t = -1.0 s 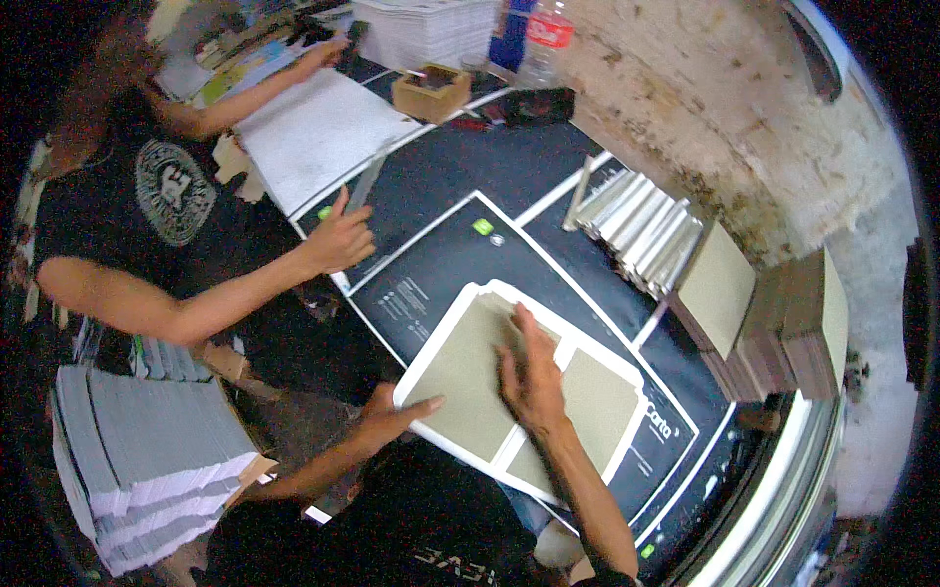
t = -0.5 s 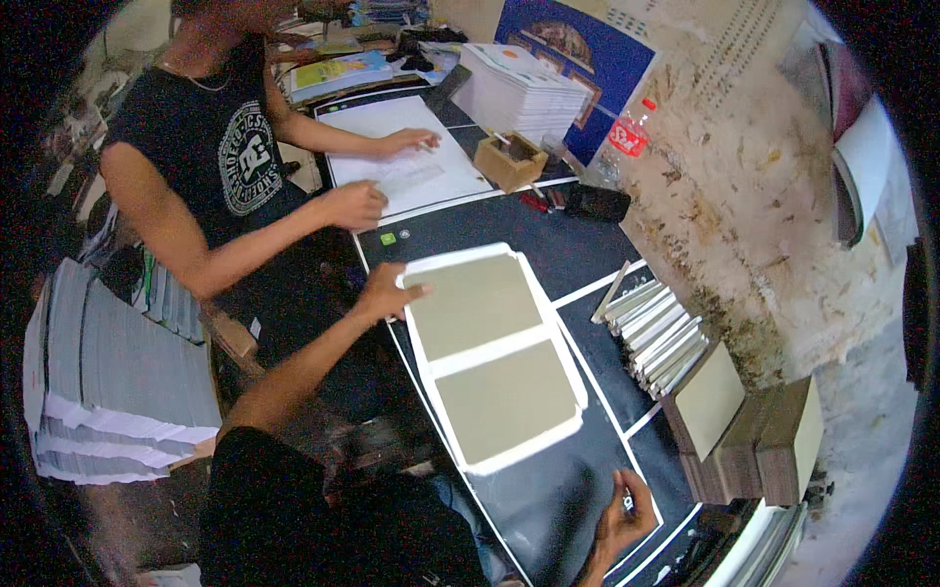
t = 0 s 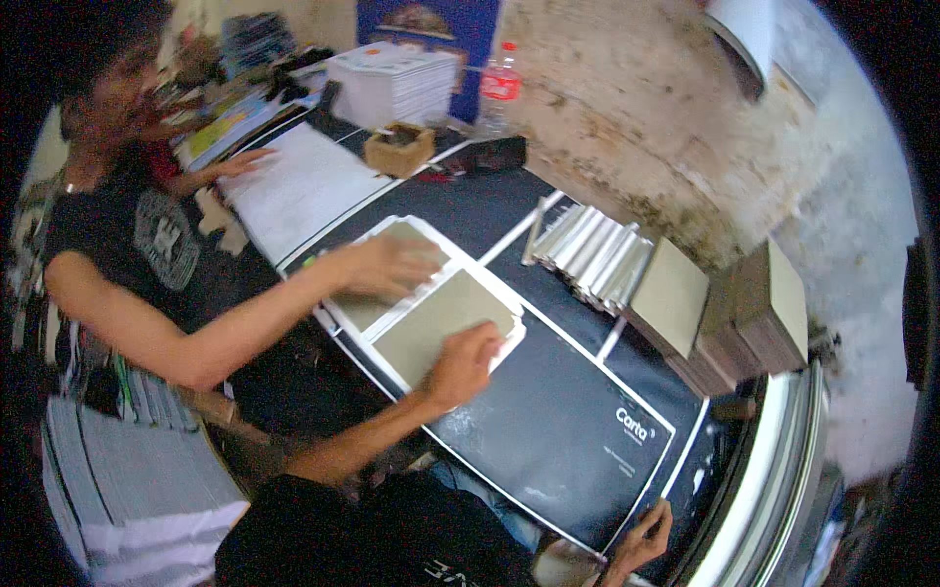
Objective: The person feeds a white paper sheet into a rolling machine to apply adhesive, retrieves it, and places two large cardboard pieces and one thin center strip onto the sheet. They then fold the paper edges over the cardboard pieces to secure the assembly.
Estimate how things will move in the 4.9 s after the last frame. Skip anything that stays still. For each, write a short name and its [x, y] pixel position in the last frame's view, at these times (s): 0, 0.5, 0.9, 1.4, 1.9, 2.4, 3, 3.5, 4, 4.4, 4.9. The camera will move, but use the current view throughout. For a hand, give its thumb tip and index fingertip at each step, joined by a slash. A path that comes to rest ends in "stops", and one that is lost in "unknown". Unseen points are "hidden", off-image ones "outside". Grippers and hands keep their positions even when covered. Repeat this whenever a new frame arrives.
white cover with two grey cardboard panels: [417, 304] [425, 357] stops
left hand: [502, 341]/[492, 347] [648, 387]/[626, 399] [650, 383]/[626, 395] [650, 386]/[621, 391] [650, 387]/[622, 394] [652, 393]/[622, 399] [654, 391]/[630, 402] [654, 399]/[629, 408] [652, 395]/[623, 400] [661, 395]/[640, 408] [792, 575]/outside
right hand: [658, 505]/[659, 502] outside outside outside outside outside outside outside outside unknown

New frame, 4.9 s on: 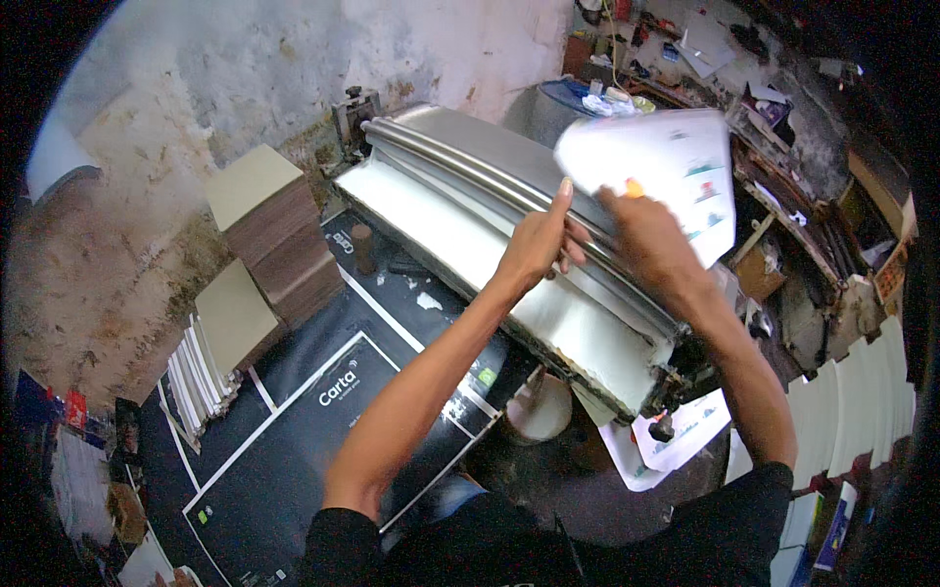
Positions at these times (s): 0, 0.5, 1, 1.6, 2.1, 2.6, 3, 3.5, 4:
white paper sheet with colorful print: [654, 176] [577, 178] [586, 177] [581, 182] [577, 184] [572, 187] [546, 233] [349, 315] [339, 452]
left hand: [572, 190]/[581, 245] [483, 180]/[484, 216] [479, 252]/[466, 230] [518, 242]/[514, 207] [521, 231]/[526, 217] [515, 239]/[521, 222] [456, 268]/[457, 244] [218, 352]/[139, 290] [233, 477]/[212, 450]
right hand: [619, 216]/[601, 203] [546, 194]/[546, 176] [552, 194]/[564, 164] [552, 203]/[558, 174] unknown

